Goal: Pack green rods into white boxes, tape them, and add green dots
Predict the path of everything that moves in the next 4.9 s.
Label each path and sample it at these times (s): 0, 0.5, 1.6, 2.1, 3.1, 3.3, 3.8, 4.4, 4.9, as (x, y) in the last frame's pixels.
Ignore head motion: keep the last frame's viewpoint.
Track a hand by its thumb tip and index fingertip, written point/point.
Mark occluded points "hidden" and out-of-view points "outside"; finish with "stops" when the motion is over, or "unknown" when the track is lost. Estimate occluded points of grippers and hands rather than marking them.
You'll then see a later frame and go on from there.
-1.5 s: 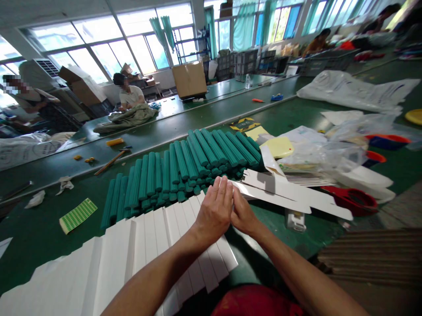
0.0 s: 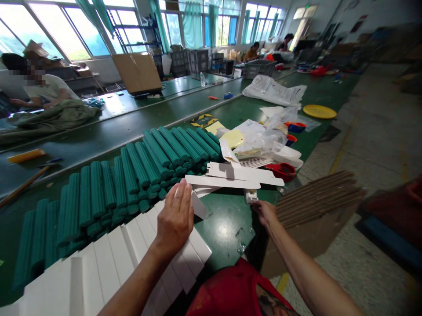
long white box: (197, 205) (148, 215) (153, 202) (177, 205) (195, 220) (190, 218) (189, 234) stops
long white box: (223, 183) (223, 183) (223, 183) (223, 183) (223, 183) (223, 183) (216, 179) (200, 192) (130, 227)
left hand: (190, 203)/(193, 185) (182, 197)/(183, 183) (195, 201)/(196, 181) (186, 210)/(185, 188) (189, 213)/(184, 202) (185, 210)/(181, 198) (197, 189)/(202, 181) (199, 216)/(204, 204) (200, 200)/(185, 187)
right hand: (257, 197)/(254, 199) (245, 207)/(250, 209) (191, 190)/(204, 195) (195, 211)/(198, 206) (198, 223)/(204, 217) (205, 205)/(206, 199) (227, 199)/(231, 207) (211, 203)/(203, 192) (204, 211)/(198, 200)

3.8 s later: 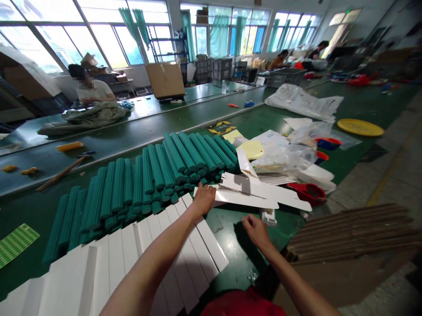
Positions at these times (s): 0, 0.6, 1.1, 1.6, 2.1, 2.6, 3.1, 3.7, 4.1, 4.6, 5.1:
long white box: (237, 198) (233, 207) (199, 217) (182, 225) (189, 209) (215, 201) (231, 211) (224, 210) (220, 202) (219, 211) (216, 211)
bundle of green rods: hidden hidden hidden (179, 155) (221, 124) (236, 143) (262, 177) (224, 200) hidden hidden hidden
left hand: (210, 200)/(216, 191) (211, 231)/(218, 219) (215, 216)/(201, 198) (200, 228)/(190, 209) (203, 206)/(192, 197) (225, 205)/(214, 196) (240, 212)/(225, 194) (233, 208)/(209, 191) (227, 211)/(215, 197) (218, 204)/(213, 197) (216, 203)/(214, 186)
right hand: (242, 216)/(246, 226) (227, 222)/(218, 206) (217, 227)/(212, 213) (181, 173)/(170, 167) (241, 102)/(232, 100) unknown

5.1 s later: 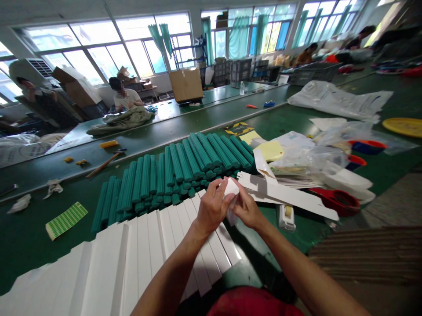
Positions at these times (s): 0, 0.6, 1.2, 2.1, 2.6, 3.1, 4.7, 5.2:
long white box: hidden (221, 181) (223, 172) (266, 201) (252, 207) hidden hidden hidden
left hand: (231, 194)/(230, 179) (227, 190)/(229, 178) (228, 193)/(233, 180) (233, 204)/(240, 191) (231, 205)/(238, 193) (225, 201)/(230, 187) (239, 201)/(237, 184) (232, 208)/(239, 188)
right hand: (230, 202)/(229, 178) (223, 199)/(223, 178) (222, 199)/(221, 186) (296, 217)/(294, 222) (295, 217)/(292, 219) (286, 228)/(291, 231) (238, 194)/(246, 206) (238, 195)/(249, 205)

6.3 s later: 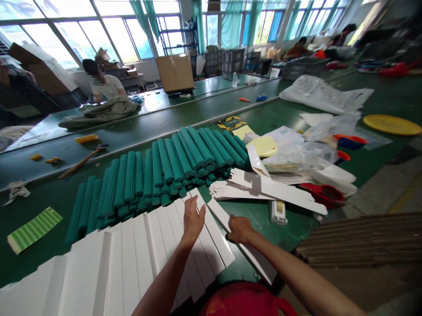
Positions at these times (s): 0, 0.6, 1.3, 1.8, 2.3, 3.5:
long white box: (239, 239) (256, 261) stops
long white box: (277, 190) (291, 192) hidden (232, 246) (325, 141) hidden
flat white box blank: hidden hidden (273, 236) (232, 225) (257, 156) (244, 186)
left hand: (202, 205)/(198, 195) (205, 215)/(203, 205) (207, 235)/(209, 201) (202, 193)/(197, 189) (248, 126)/(239, 133) (139, 230)/(149, 225)
right hand: (231, 234)/(232, 224) (263, 189)/(259, 177) (225, 237)/(221, 204) (249, 191)/(258, 168) (329, 170)/(327, 161) (227, 251)/(224, 207)

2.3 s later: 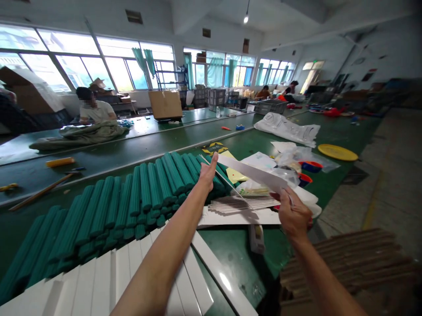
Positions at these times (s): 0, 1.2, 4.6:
flat white box blank: (226, 182) (209, 208) (209, 208)
left hand: (217, 156)/(213, 161) (101, 271)/(114, 265) (212, 312)/(148, 290)
right hand: (282, 193)/(282, 185) (190, 281)/(195, 235) unknown

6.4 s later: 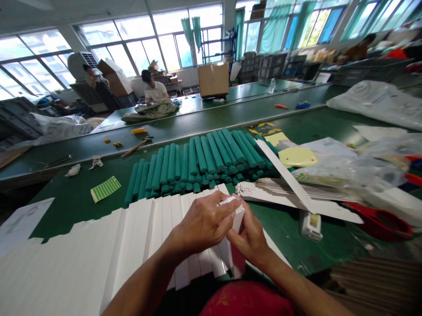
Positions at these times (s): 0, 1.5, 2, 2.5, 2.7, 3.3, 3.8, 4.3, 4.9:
long white box: (237, 235) (228, 235) (237, 234) (251, 240) (251, 240) (244, 239) (234, 233) (234, 235) (239, 238)
left hand: (231, 213)/(244, 202) (232, 210)/(237, 197) (237, 210)/(247, 198) (241, 216)/(254, 205) (243, 217)/(255, 207) (240, 213)/(249, 198) (241, 211)/(238, 188) (242, 209)/(238, 184) (241, 215)/(244, 196)

